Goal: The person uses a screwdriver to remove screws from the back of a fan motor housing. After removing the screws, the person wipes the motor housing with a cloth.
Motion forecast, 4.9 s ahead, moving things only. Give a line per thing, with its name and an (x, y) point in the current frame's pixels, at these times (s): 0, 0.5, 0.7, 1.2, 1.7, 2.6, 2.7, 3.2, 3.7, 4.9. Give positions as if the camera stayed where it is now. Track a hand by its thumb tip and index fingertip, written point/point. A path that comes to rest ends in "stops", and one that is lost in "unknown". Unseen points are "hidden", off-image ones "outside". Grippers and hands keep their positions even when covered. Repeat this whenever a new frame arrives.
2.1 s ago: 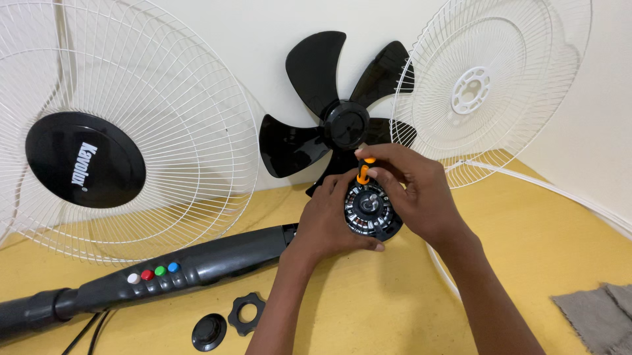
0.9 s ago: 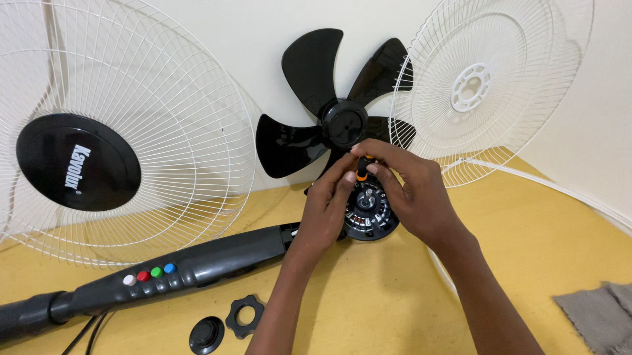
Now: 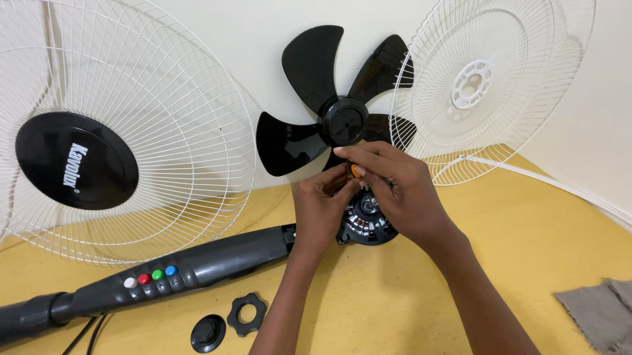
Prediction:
orange and black screwdriver: (357, 172) (365, 167) (366, 169) (367, 169) (368, 170) (372, 165) (373, 166) (373, 165) (360, 169) (366, 164)
black fan motor housing on its pole: (367, 212) (371, 211) (374, 212) (373, 212) (373, 211) (378, 227) (379, 224) (370, 205) stops
left hand: (358, 179)/(356, 162) (363, 179)/(359, 164) (367, 183)/(364, 165) (362, 179)/(360, 163) (367, 182)/(364, 164) (373, 189)/(370, 167) (374, 191)/(369, 166) (357, 246)/(343, 168) (360, 242)/(345, 164) (364, 254)/(340, 163)
right hand: (364, 172)/(342, 149) (361, 177)/(356, 143) (374, 167)/(361, 136) (371, 167)/(355, 138) (376, 167)/(358, 136) (367, 173)/(370, 124) (366, 171)/(370, 127) (369, 172)/(370, 149) (370, 174)/(357, 145) (375, 171)/(363, 141)

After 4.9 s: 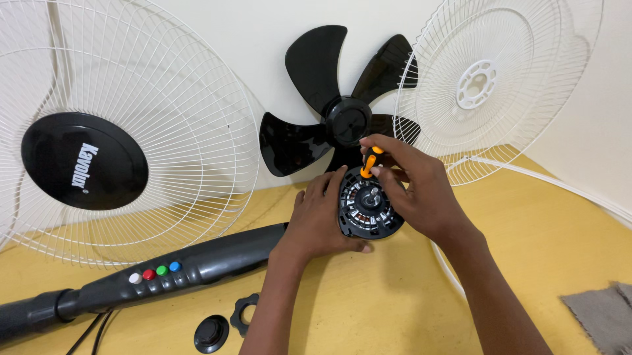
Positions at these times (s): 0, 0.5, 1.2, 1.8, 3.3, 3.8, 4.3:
right hand: (379, 171)/(367, 141) (375, 171)/(363, 149) (371, 166)/(360, 135) (371, 162)/(370, 137) (380, 161)/(377, 138) (379, 163)/(376, 144) (395, 155)/(389, 136)

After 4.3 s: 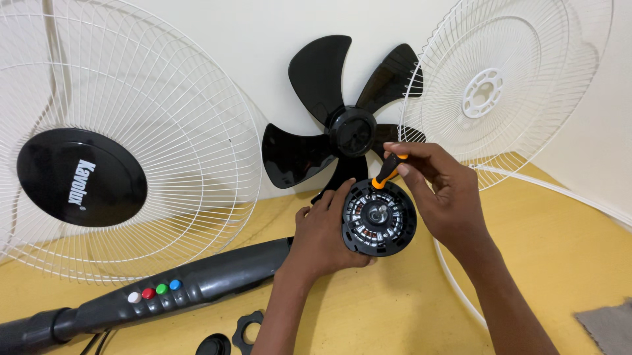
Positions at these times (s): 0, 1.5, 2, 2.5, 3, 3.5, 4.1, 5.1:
orange and black screwdriver: (386, 173) (384, 181) (382, 174) (376, 168) (372, 172) (374, 170) (381, 166) (362, 176)
right hand: (400, 168)/(394, 148) (380, 181)/(379, 162) (376, 173)/(385, 152) (360, 175)/(367, 146) (371, 169)/(361, 141) (378, 168)/(363, 139) (381, 163)/(389, 142) (345, 180)/(352, 153)

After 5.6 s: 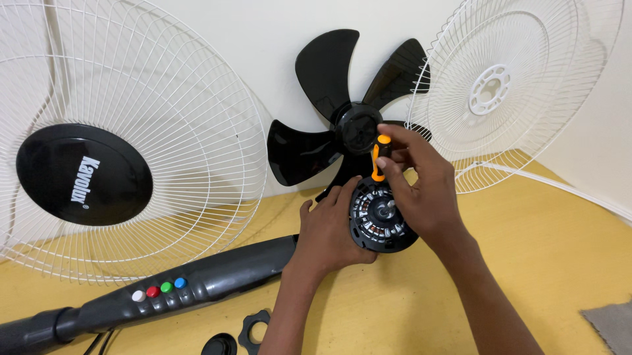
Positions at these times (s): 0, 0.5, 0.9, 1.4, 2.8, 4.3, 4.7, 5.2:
orange and black screwdriver: (380, 163) (383, 166) (379, 169) (380, 165) (383, 161) (414, 154) hidden hidden
left hand: (373, 259)/(356, 177) (373, 258)/(355, 176) (373, 259)/(354, 176) (376, 259)/(354, 177) (361, 200)/(366, 185) (369, 194)/(367, 187) (371, 198)/(370, 194) (369, 201)/(366, 196)
right hand: (381, 160)/(382, 128) (383, 168)/(383, 146) (379, 171)/(376, 149) (384, 165)/(382, 137) (378, 167)/(380, 135) (424, 142)/(432, 120) (382, 197)/(382, 181) (382, 194)/(380, 179)

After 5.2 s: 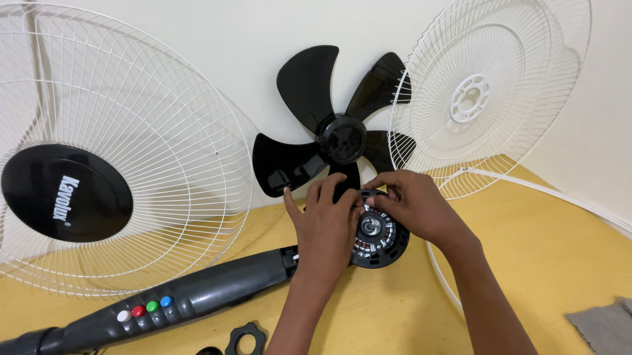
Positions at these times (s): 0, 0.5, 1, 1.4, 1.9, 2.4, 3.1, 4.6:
left hand: (357, 210)/(354, 206) (361, 209)/(355, 201) (359, 209)/(355, 204) (359, 207)/(354, 200) (357, 210)/(355, 205) (361, 212)/(355, 205) (365, 206)/(357, 200) (315, 312)/(319, 313)

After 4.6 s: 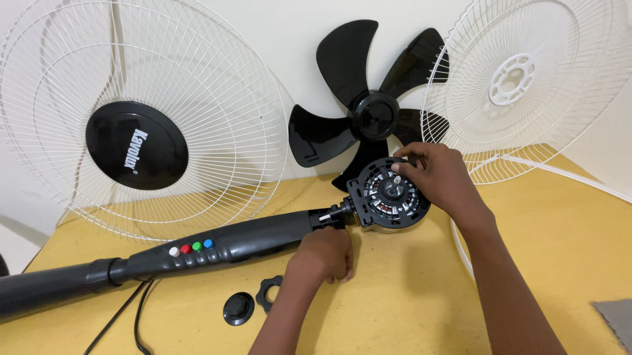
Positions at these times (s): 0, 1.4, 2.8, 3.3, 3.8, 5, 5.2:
orange and black screwdriver: hidden (441, 147) (426, 146) (426, 147) (423, 148) (407, 154) (409, 154)
left hand: (336, 278)/(341, 279) (413, 221)/(392, 170) (413, 223)/(393, 170) (413, 224)/(393, 170) (413, 223)/(392, 170) (408, 218)/(392, 155) (407, 219)/(392, 156)
right hand: (394, 169)/(398, 159) (441, 137)/(443, 116) (422, 140)/(423, 125) (425, 140)/(424, 124) (420, 144)/(420, 128) (404, 153)/(406, 131) (401, 154)/(403, 126)

